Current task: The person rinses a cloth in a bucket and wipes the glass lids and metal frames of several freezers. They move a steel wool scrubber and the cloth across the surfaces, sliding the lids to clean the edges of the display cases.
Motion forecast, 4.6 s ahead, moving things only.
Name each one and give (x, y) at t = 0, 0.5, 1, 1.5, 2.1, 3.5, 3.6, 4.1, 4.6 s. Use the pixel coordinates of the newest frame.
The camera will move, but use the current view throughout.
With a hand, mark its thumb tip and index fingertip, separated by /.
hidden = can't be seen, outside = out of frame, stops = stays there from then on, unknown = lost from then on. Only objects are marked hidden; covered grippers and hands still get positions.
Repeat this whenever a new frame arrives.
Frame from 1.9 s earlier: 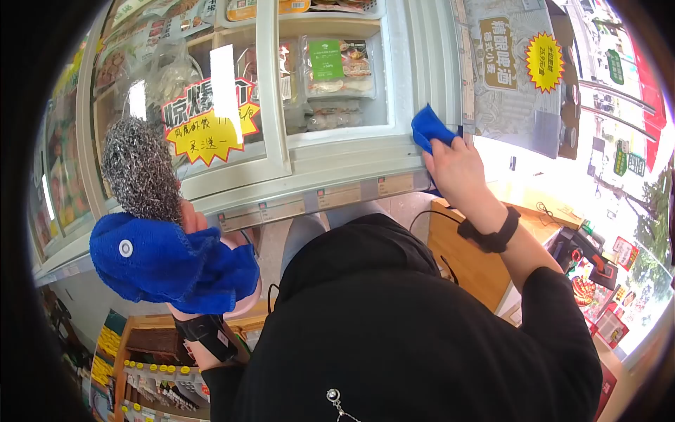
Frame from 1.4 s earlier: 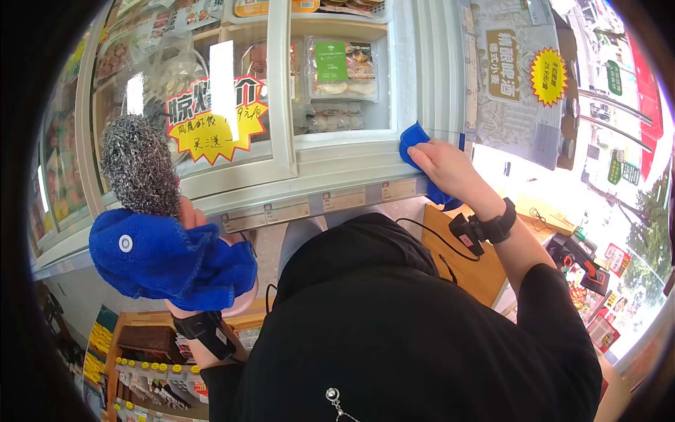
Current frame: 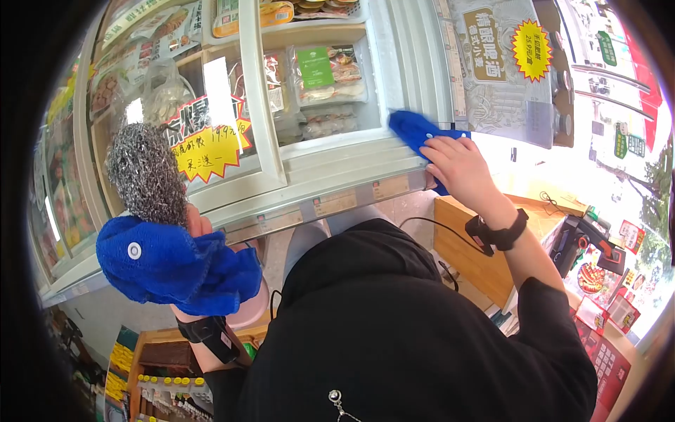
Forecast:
blue cloth: (420, 133) (398, 139) (479, 166) (374, 135) (347, 172) (432, 184) (375, 174) (339, 158) (482, 246)
blue cloth with steel wool scrubber: (169, 243) (159, 240) (150, 238) (142, 236) (146, 276) (150, 285) (153, 291) (154, 298) (149, 260)
right hand: (437, 160)/(432, 144) (423, 157)/(416, 151) (507, 160)/(499, 155) (386, 160)/(380, 149) (339, 153)/(342, 150) (427, 174)/(427, 164) (373, 180)/(375, 157) (352, 172)/(337, 146) (482, 243)/(474, 231)

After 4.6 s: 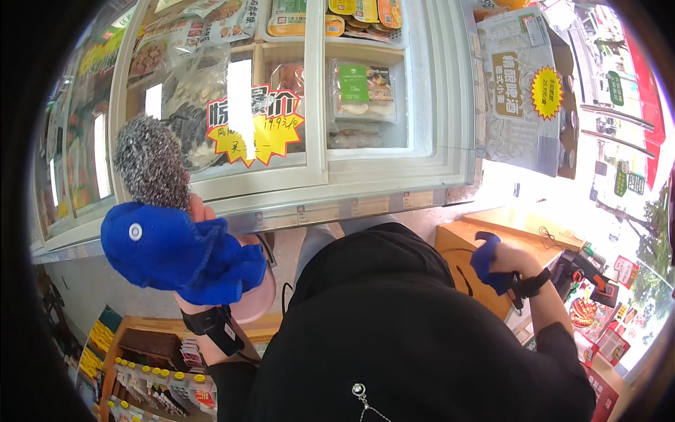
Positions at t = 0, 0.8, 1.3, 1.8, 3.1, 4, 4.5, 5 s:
blue cloth: (488, 264) (401, 195) (451, 243) (433, 188) (465, 198) (466, 197) (471, 200) (448, 208)
blue cloth with steel wool scrubber: (172, 232) (177, 239) (173, 219) (177, 231) (178, 205) (173, 209) (163, 221) (167, 224)
left hand: (166, 233)/(170, 206) (165, 235)/(164, 202) (173, 220)/(169, 194) (155, 234)/(169, 197) (158, 197)/(178, 166) (220, 246)/(233, 242) (173, 220)/(178, 197) (179, 223)/(185, 199)
right hand: (489, 261)/(482, 250) (408, 208)/(402, 174) (483, 254)/(479, 242) (443, 205)/(437, 175) (468, 175)/(470, 172) (470, 171)/(469, 167) (482, 185)/(483, 178) (447, 184)/(451, 176)

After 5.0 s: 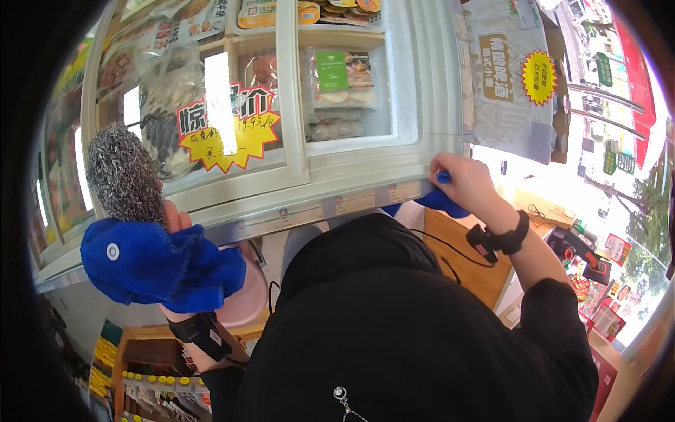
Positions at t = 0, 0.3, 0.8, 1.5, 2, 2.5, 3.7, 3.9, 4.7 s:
blue cloth: (439, 198) (437, 188) (441, 213) (167, 260) (145, 246) (206, 242) outside outside outside
blue cloth with steel wool scrubber: (151, 241) (154, 250) (145, 259) (153, 350) (175, 340) (167, 309) (138, 253) (134, 220) (149, 176)
left hand: (162, 239)/(165, 211) (148, 251)/(146, 219) (138, 265)/(135, 237) (149, 350)/(129, 315) (166, 341)/(160, 318) (163, 376)/(149, 302) (117, 299)/(123, 233) (103, 260)/(121, 193) (98, 195)/(149, 140)
right hand: (436, 174)/(440, 165) (425, 166)/(435, 159) (455, 213)/(454, 186) (173, 269)/(158, 245) (156, 216)/(151, 205) (209, 204)/(197, 198) outside outside outside

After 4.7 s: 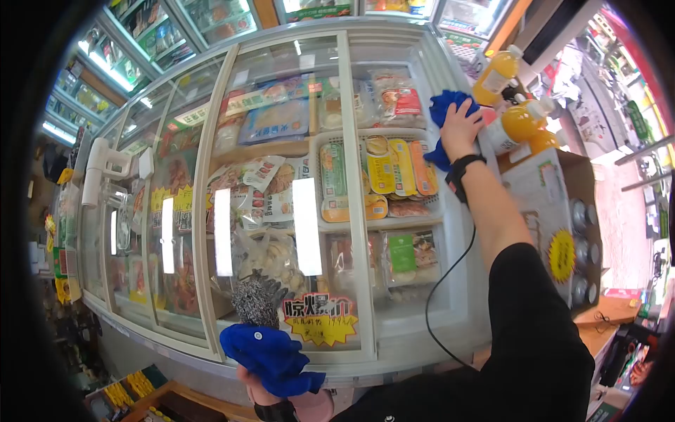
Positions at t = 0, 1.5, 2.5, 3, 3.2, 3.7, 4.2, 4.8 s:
blue cloth: (449, 124) (398, 353) (464, 401) (448, 398) (457, 389) (469, 381) (496, 386) (584, 323)
blue cloth with steel wool scrubber: (266, 346) outside (276, 400) (255, 316) stops
sliding glass freezer lid with yellow price sticker: (285, 179) (285, 179) (285, 179) (285, 179) (285, 179) (272, 180) (273, 176) (245, 164)
left hand: (236, 359)/(268, 331) outside (254, 417)/(267, 397) (239, 310)/(212, 292) (336, 293)/(316, 281) (370, 260)/(361, 263) (373, 257)/(360, 260) (442, 349)/(428, 352)
right hand: (451, 118)/(457, 102) (410, 329)/(392, 312) (488, 394)/(473, 385) (470, 389)/(454, 382) (478, 382)/(464, 372) (490, 377)/(478, 367) (512, 389)/(508, 374) (590, 326)/(588, 314)

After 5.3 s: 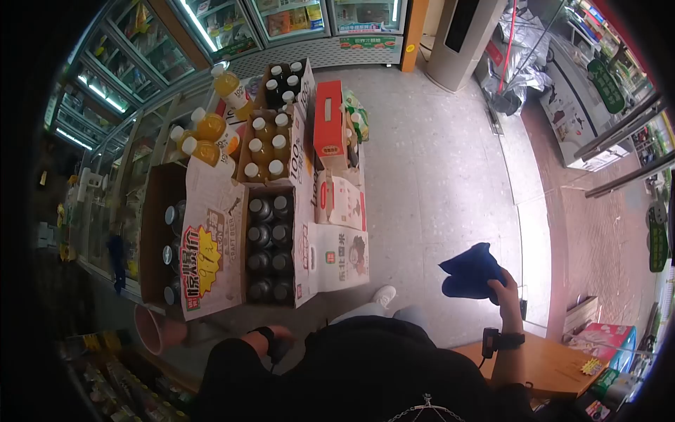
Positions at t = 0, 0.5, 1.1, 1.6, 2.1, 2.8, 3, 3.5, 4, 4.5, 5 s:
blue cloth: (471, 273) (488, 115) (376, 2) (305, 3) (235, 33) (191, 79) (198, 123) (214, 98) (178, 194) (192, 130) (193, 119)
left hand: (296, 336)/(293, 343) (393, 218)/(389, 227) (366, 2)/(365, 4) outside (226, 43)/(231, 45) (195, 65)/(193, 75) (193, 76)/(190, 81) (217, 92)/(220, 97) (215, 96)/(219, 100) (212, 94)/(216, 98) (212, 86)/(217, 93)
right hand: (491, 280)/(493, 265) (498, 116)/(493, 108) outside outside (228, 26)/(228, 32) (173, 104)/(182, 106) (185, 130)/(194, 136) (206, 111)/(206, 118) (174, 190)/(175, 204) (195, 122)/(196, 127) (180, 126)/(185, 136)

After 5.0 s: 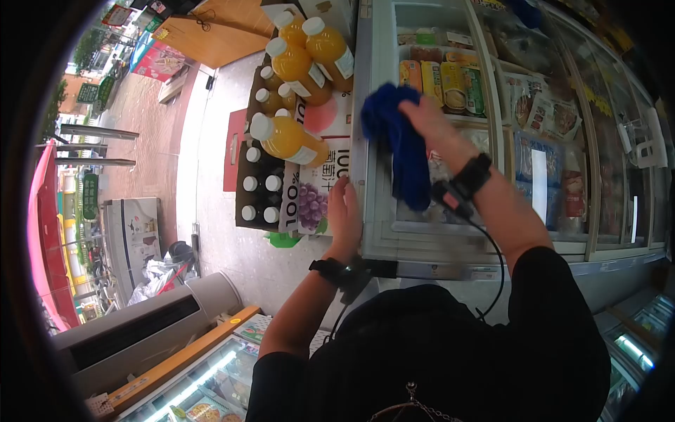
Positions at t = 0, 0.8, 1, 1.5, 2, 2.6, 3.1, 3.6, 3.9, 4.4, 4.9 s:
blue cloth: (397, 135) (392, 207) (391, 212) (394, 211) (378, 211) (383, 230) (389, 222) (396, 230) (452, 234) (421, 222) (370, 262)
left hand: (349, 184)/(345, 174) (346, 180)/(349, 173) (345, 179)/(348, 174) (342, 180)/(346, 177) (343, 179)/(346, 177) (343, 180)/(346, 177) (346, 180)/(348, 180) (349, 180)/(350, 178) (351, 179)/(350, 177) (352, 180)/(351, 179) (325, 181)/(343, 180)
right hand: (398, 101)/(399, 102) (399, 235)/(393, 229) (397, 232)/(392, 226) (397, 222)/(401, 214) (378, 238)/(385, 228) (381, 269)/(391, 250) (400, 236)/(405, 229) (402, 239)/(401, 232) (461, 242)/(462, 235) (393, 233)/(406, 225) (350, 291)/(361, 282)

